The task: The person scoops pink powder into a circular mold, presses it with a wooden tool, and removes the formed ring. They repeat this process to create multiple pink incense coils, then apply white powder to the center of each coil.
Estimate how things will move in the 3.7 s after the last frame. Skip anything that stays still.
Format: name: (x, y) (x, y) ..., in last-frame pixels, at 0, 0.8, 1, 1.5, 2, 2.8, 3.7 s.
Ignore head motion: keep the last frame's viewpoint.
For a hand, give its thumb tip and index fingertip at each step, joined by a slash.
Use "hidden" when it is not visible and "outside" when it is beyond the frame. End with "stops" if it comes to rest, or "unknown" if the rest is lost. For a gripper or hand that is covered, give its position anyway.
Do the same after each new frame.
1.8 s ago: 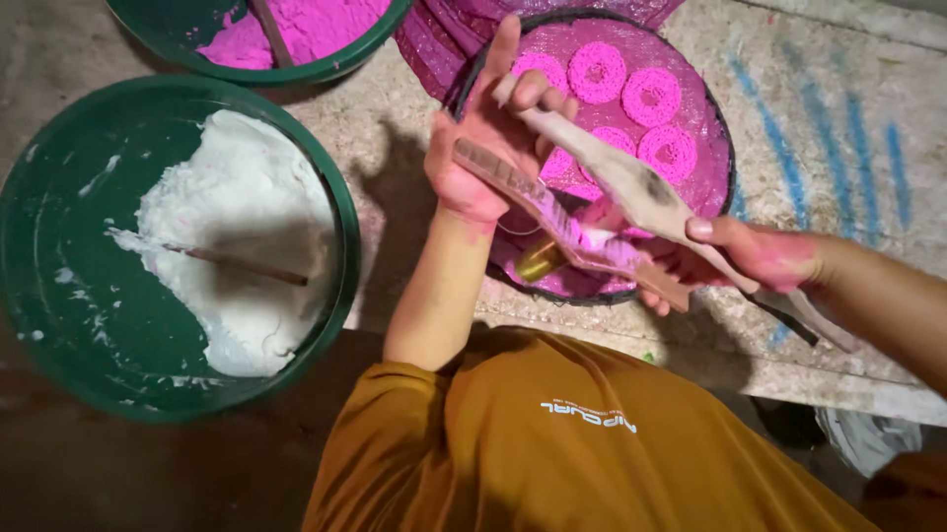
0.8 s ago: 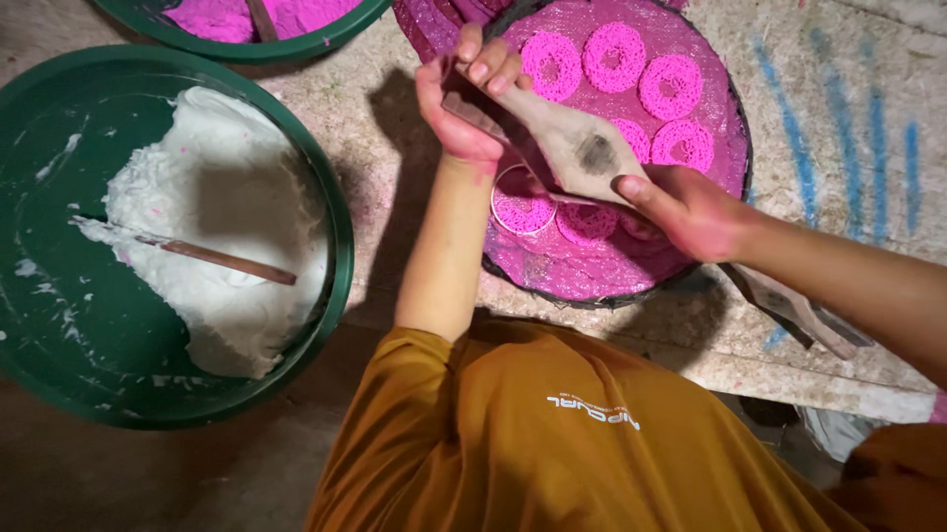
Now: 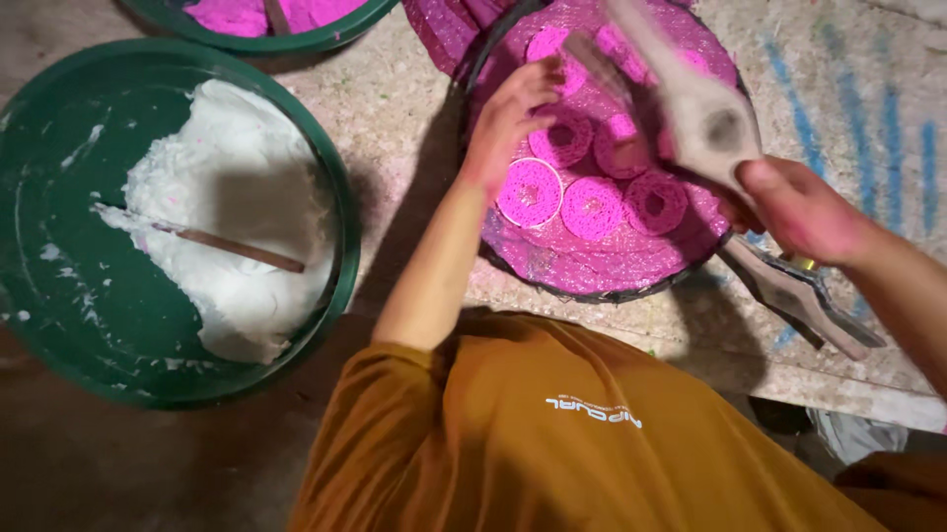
wooden press with brass nozzle, pink-stained: (695, 130) (839, 210) (852, 218) (816, 220) (573, 217) (528, 170) (598, 130)
thin white ring mold: (528, 192) (520, 112) (523, 108) (499, 186) stops
round tray lined with pink plastic: (607, 148) (629, 153) (629, 153) (629, 162) (611, 175) stops
left hand: (529, 103)/(542, 58) (536, 152)/(508, 46) (531, 154)/(506, 47) (482, 194)/(468, 155) (400, 108)/(463, 82) (357, 92)/(394, 114) (445, 74)/(489, 80)
right hand: (747, 160)/(715, 193) (881, 281)/(773, 257) (878, 293)/(771, 255) (852, 289)/(760, 259) (636, 218)/(610, 263) (559, 187)/(589, 203) (644, 152)/(658, 169)

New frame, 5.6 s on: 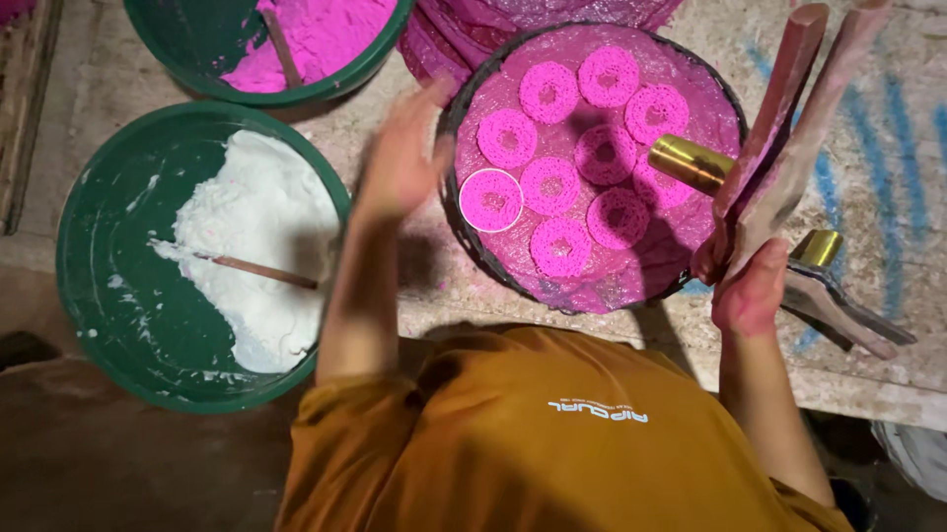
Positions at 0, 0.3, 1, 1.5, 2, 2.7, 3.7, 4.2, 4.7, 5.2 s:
wooden press with brass nozzle, pink-stained: (752, 192) (750, 194) (810, 111) (772, 137) stops
wooden press with brass nozzle, white-stained: (814, 296) (814, 296) (814, 296) (814, 296) (814, 296) (814, 296) (583, 219) (483, 166) (485, 158) (534, 125)
thin white ring mold: (491, 199) (495, 206) (436, 302) (449, 306) (461, 311) stops
left hand: (438, 143)/(425, 86) (507, 246)/(487, 165) (455, 333)/(431, 270) (509, 274)/(503, 239) (540, 258)/(530, 212) (530, 254)/(534, 209) (487, 134)/(520, 104) (387, 86)/(406, 117) (403, 87)/(424, 102) (468, 208)/(463, 163)
right hand: (789, 245)/(725, 221) (782, 249)/(719, 225) (792, 157)/(803, 176) (758, 178)/(806, 182) (785, 213)/(810, 204) (833, 264)/(857, 243) (653, 252)/(640, 273) (527, 178)/(550, 184) (533, 169)/(549, 180) (576, 157)/(582, 178)

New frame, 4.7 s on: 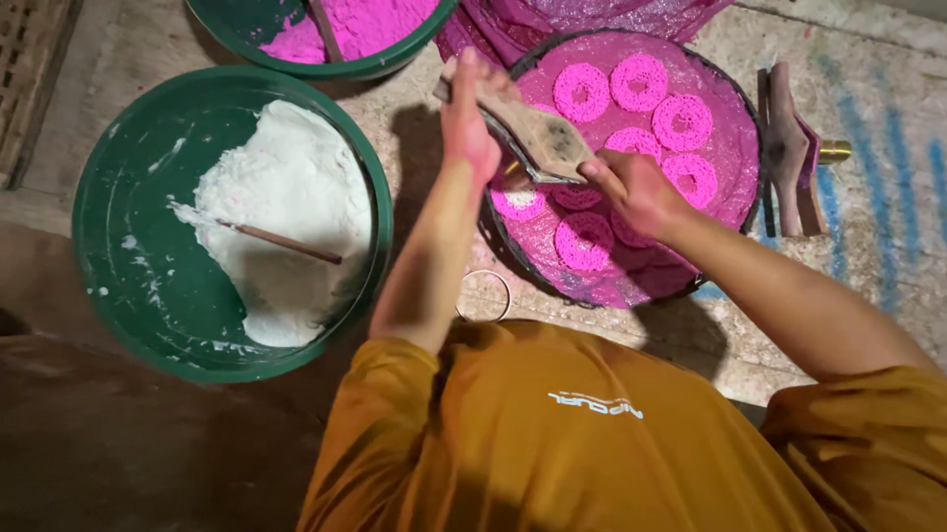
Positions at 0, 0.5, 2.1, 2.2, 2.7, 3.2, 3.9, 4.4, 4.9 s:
wooden press with brass nozzle, white-stained: (545, 145) (596, 120) outside outside outside outside (144, 348) (134, 339) (1, 354)
wooden-handled spatula with white paste: (259, 233) (259, 233) (283, 255) (269, 240) (318, 266) (371, 295) (331, 272) (306, 281) (291, 262)
left hand: (466, 68)/(482, 86) (512, 195)/(513, 150) (124, 348)/(98, 328) (138, 345)/(98, 335) (113, 349)/(23, 352) (97, 340)/(15, 338) (294, 293)/(270, 248) (284, 286)/(249, 238) (236, 283)/(181, 223)
right hand: (586, 163)/(595, 176) (630, 155)/(628, 178) (196, 264)/(167, 230) (228, 287)/(198, 251) (245, 308)/(262, 303) (347, 312)/(318, 319) (290, 320)/(263, 307) (253, 313)/(241, 301) (229, 285)/(204, 266)

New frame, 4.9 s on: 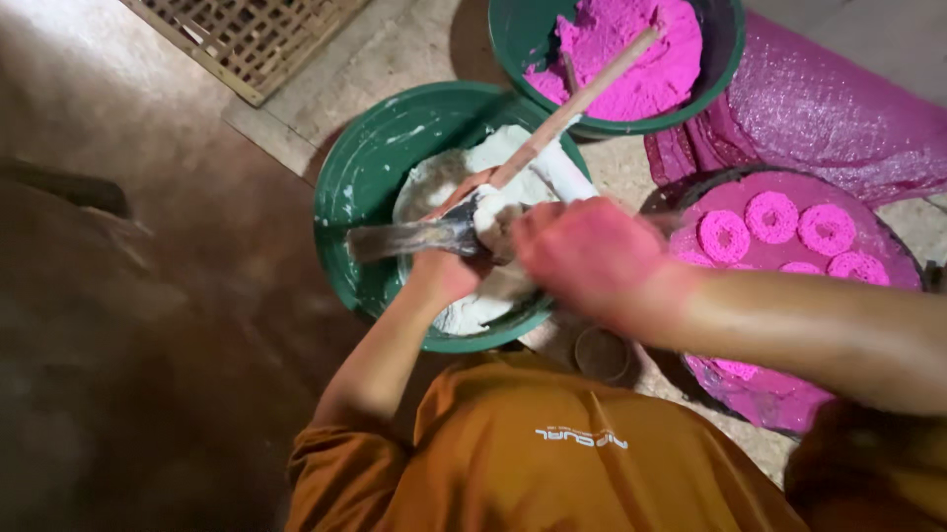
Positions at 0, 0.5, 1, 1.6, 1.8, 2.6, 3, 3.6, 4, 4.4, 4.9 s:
wooden press with brass nozzle, white-stained: (481, 222) (452, 233) (396, 202) (430, 183) (424, 183) (356, 161) (734, 326) (938, 468) outside outside (840, 297)
round tray lined with pink plastic: (792, 296) (792, 296) (792, 296) (792, 296) (792, 296) (792, 296) (792, 296) (792, 296) (844, 305) (807, 281) (860, 215)
wooden-handled spatula with white paste: (528, 247) (527, 225) (528, 187) (519, 201) (507, 246) (532, 227) (509, 208) stops
left hand: (510, 244)/(497, 181) (484, 231)/(452, 168) (417, 188)/(400, 155) (444, 171)/(399, 130) (442, 172)/(364, 128) (408, 178)/(391, 141) (675, 374)/(699, 321) (836, 476)/(887, 423) (757, 320)/(732, 258) (680, 268)/(683, 218) (781, 158)/(847, 140)
right hand: (554, 244)/(539, 221) (609, 249)/(573, 221) (600, 229)/(581, 198) (526, 221)/(513, 182) (518, 265)/(499, 226) (541, 244)/(522, 200) outside/(885, 178) outside outside outside (923, 341)/(804, 348)

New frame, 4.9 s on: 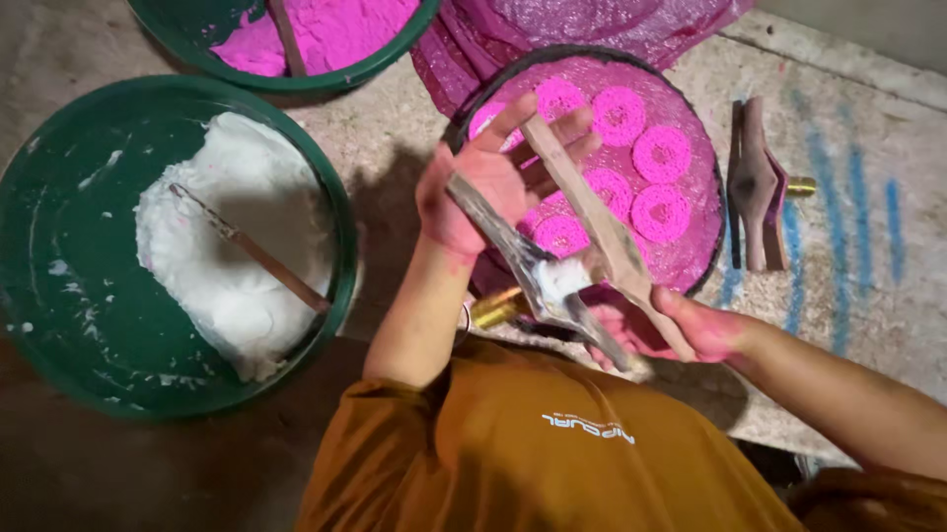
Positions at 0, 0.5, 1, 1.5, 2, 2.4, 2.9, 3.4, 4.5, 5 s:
wooden press with brass nozzle, white-stained: (580, 273) (570, 176) (546, 180) (630, 201) (624, 193) (614, 141) (592, 127) (609, 87) (671, 183) (678, 226)
left hand: (453, 152)/(529, 98) (426, 88)/(450, 70) (399, 79)/(436, 77) (503, 96)/(540, 92) (509, 72)/(545, 81) (497, 12)/(523, 22) outside/(502, 13) unknown
right hand: (667, 287)/(588, 304) (647, 197)/(620, 225) (607, 209)/(595, 229) (690, 236)/(661, 269) (673, 224)/(646, 244) (664, 173)/(638, 195) (646, 151)/(613, 174) (659, 101)/(651, 151) (720, 212)/(708, 242) (722, 253)/(699, 279)

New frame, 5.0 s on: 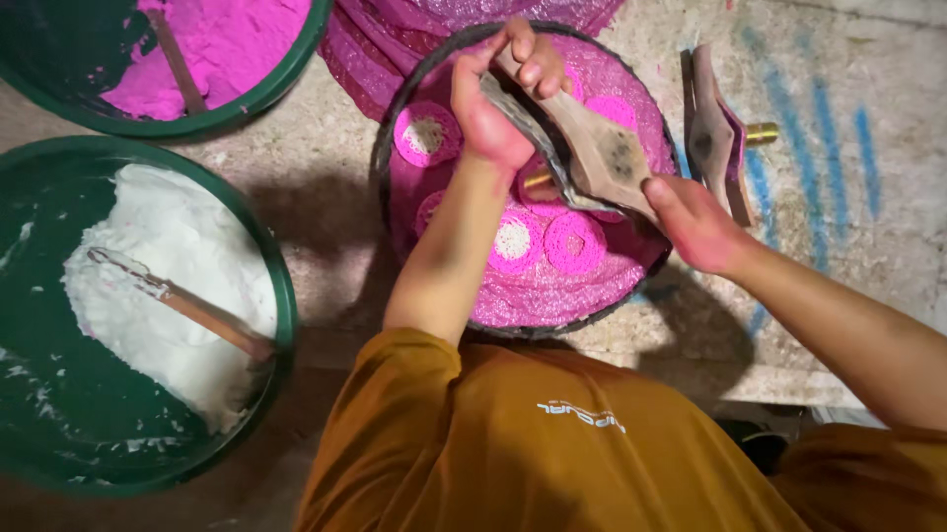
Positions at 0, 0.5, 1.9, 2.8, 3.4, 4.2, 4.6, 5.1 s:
wooden press with brass nozzle, white-stained: (599, 160) (630, 210) (675, 108) (603, 44) (554, 32) outside (617, 44) (600, 60)
round tray lined with pink plastic: (528, 180) (528, 180) (528, 180) (528, 180) (528, 180) (529, 189) (530, 201) (515, 201)
left hand: (488, 52)/(512, 62) (529, 109)/(546, 122) outside/(591, 12) outside outside (393, 222)/(383, 208) (402, 212)/(387, 207) (390, 202)/(382, 202)
right hand: (653, 178)/(643, 212) (676, 229)/(673, 259) (711, 137)/(703, 183) (645, 76)/(650, 109) (600, 62)/(607, 89) (619, 50)/(653, 31) (635, 82)/(646, 63) (629, 157)/(646, 147)

